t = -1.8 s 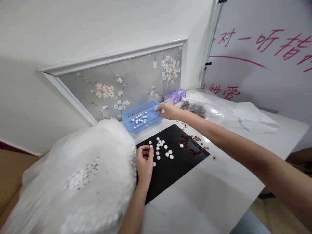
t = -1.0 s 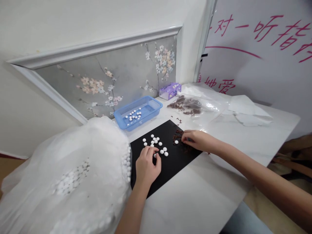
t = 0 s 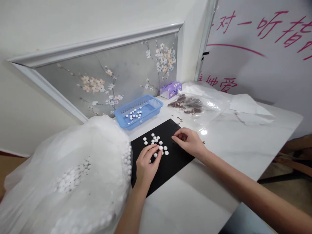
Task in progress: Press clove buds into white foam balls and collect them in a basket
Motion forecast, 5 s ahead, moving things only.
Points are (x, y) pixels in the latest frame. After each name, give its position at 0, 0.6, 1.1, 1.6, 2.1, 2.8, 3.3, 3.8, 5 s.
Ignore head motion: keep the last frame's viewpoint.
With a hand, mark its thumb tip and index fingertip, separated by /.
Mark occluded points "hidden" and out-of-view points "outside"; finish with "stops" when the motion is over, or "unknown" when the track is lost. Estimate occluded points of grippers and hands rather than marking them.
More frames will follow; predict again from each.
white foam ball: (161, 148) (155, 144) (156, 145) (156, 146) (155, 146) (155, 146) (156, 147) (156, 146) hidden
left hand: (159, 151)/(160, 147) (155, 147)/(154, 145) (156, 148)/(155, 144) (156, 148)/(155, 145) (156, 149)/(155, 144) (157, 148)/(156, 146) (157, 148)/(156, 146) (157, 148)/(156, 146) (146, 153)/(148, 152)
right hand: (172, 137)/(174, 139) (161, 139)/(160, 141) (158, 142)/(157, 142) (159, 144)/(156, 144) (158, 148)/(156, 144) (159, 148)/(156, 147) (158, 149)/(159, 149) (158, 149)/(156, 142) (176, 139)/(176, 144)

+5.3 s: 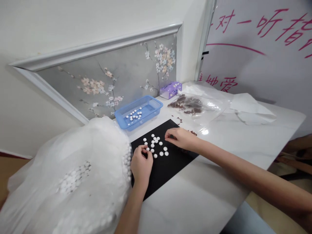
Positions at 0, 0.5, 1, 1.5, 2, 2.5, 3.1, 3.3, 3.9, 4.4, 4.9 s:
white foam ball: (148, 149) (152, 144) (157, 147) (157, 147) (156, 146) (155, 147) (155, 147) (155, 148) (145, 116) hidden hidden
white foam ball: hidden hidden hidden hidden hidden hidden hidden hidden hidden (155, 157) (155, 149)
left hand: (148, 152)/(148, 150) (153, 147)/(149, 141) (159, 149)/(158, 145) (158, 148)/(157, 145) (156, 148)/(155, 145) (155, 148)/(155, 145) (155, 148)/(155, 146) (155, 148)/(155, 145) (151, 150)/(152, 151) (149, 160)/(152, 160) (158, 150)/(157, 146)
right hand: (167, 139)/(166, 140) (162, 139)/(161, 141) (161, 143)/(160, 145) (160, 144)/(159, 146) (159, 149)/(157, 144) (158, 149)/(156, 146) (157, 150)/(155, 147) (157, 151)/(155, 145) (146, 118)/(145, 114) (178, 145)/(176, 144) (180, 150)/(176, 152)

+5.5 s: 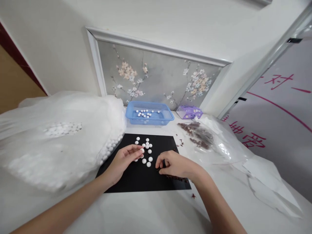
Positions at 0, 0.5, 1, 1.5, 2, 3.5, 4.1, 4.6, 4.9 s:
white foam ball: (142, 151) (142, 150) (142, 151) (143, 153) (142, 154) (143, 153) (142, 153) (161, 114) hidden
left hand: (143, 150)/(144, 149) (142, 151)/(144, 149) (142, 154)/(142, 153) (142, 156)/(141, 155) (143, 156)/(141, 156) (143, 153)/(139, 157) (143, 153)/(141, 156) (136, 153)/(136, 151) (135, 160)/(139, 156)
right hand: (162, 172)/(158, 170) (147, 151)/(148, 154) (145, 152)/(147, 155) (145, 154)/(149, 157) (145, 156)/(149, 156) (143, 158)/(141, 160) (143, 156)/(142, 158) (161, 115)/(160, 112) (163, 119)/(158, 115)

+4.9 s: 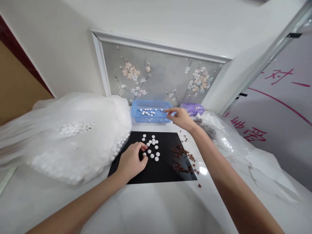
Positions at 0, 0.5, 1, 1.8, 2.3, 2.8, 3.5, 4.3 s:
white foam ball: (144, 154) (150, 148) (161, 157) (159, 155) (159, 153) (160, 152) (157, 152) hidden
left hand: (144, 155)/(147, 151) (152, 149)/(151, 148) (161, 155)/(161, 157) (158, 153)/(157, 158) (158, 152)/(156, 157) (156, 150)/(157, 154) (157, 151)/(159, 153) (153, 154)/(152, 153)
right hand: (168, 116)/(163, 112) (176, 158)/(175, 163) (167, 148)/(167, 149) (162, 155)/(160, 154) (160, 157)/(158, 155) (159, 155)/(159, 151) (161, 156)/(160, 154) (176, 150)/(175, 152)

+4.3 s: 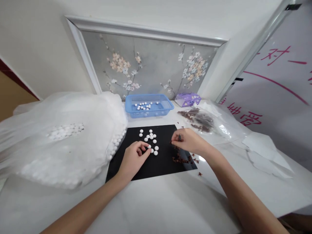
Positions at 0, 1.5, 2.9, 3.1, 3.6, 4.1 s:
white foam ball: (149, 147) (158, 151) stops
left hand: (151, 150)/(150, 148) (159, 151)/(160, 151) (157, 149)/(156, 155) (156, 149)/(156, 155) stops
right hand: (174, 142)/(173, 144) (165, 147)/(163, 148) (160, 155)/(158, 151) (160, 154)/(157, 151) (160, 154)/(155, 152) (157, 155)/(156, 152)

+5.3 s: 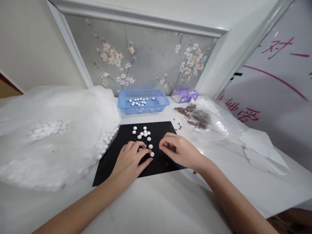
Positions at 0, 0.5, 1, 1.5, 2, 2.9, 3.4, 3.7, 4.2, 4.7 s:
white foam ball: (152, 154) (148, 149) (149, 150) (150, 152) (150, 153) (150, 153) (151, 154) stops
left hand: (150, 157)/(152, 153) (148, 153)/(147, 145) (150, 154)/(150, 150) (151, 155)/(152, 152) (152, 156)/(152, 156) (151, 157)/(151, 155) (151, 155)/(146, 144) (152, 155)/(152, 152) (152, 159)/(153, 159) (143, 157)/(145, 156)
right hand: (163, 147)/(162, 151) (159, 147)/(156, 149) (159, 148)/(152, 149) (157, 150)/(151, 151) (156, 153)/(150, 154) (152, 156)/(148, 155) (152, 155)/(148, 156) (154, 157)/(151, 155) (168, 139)/(165, 139) (167, 140)/(166, 143)

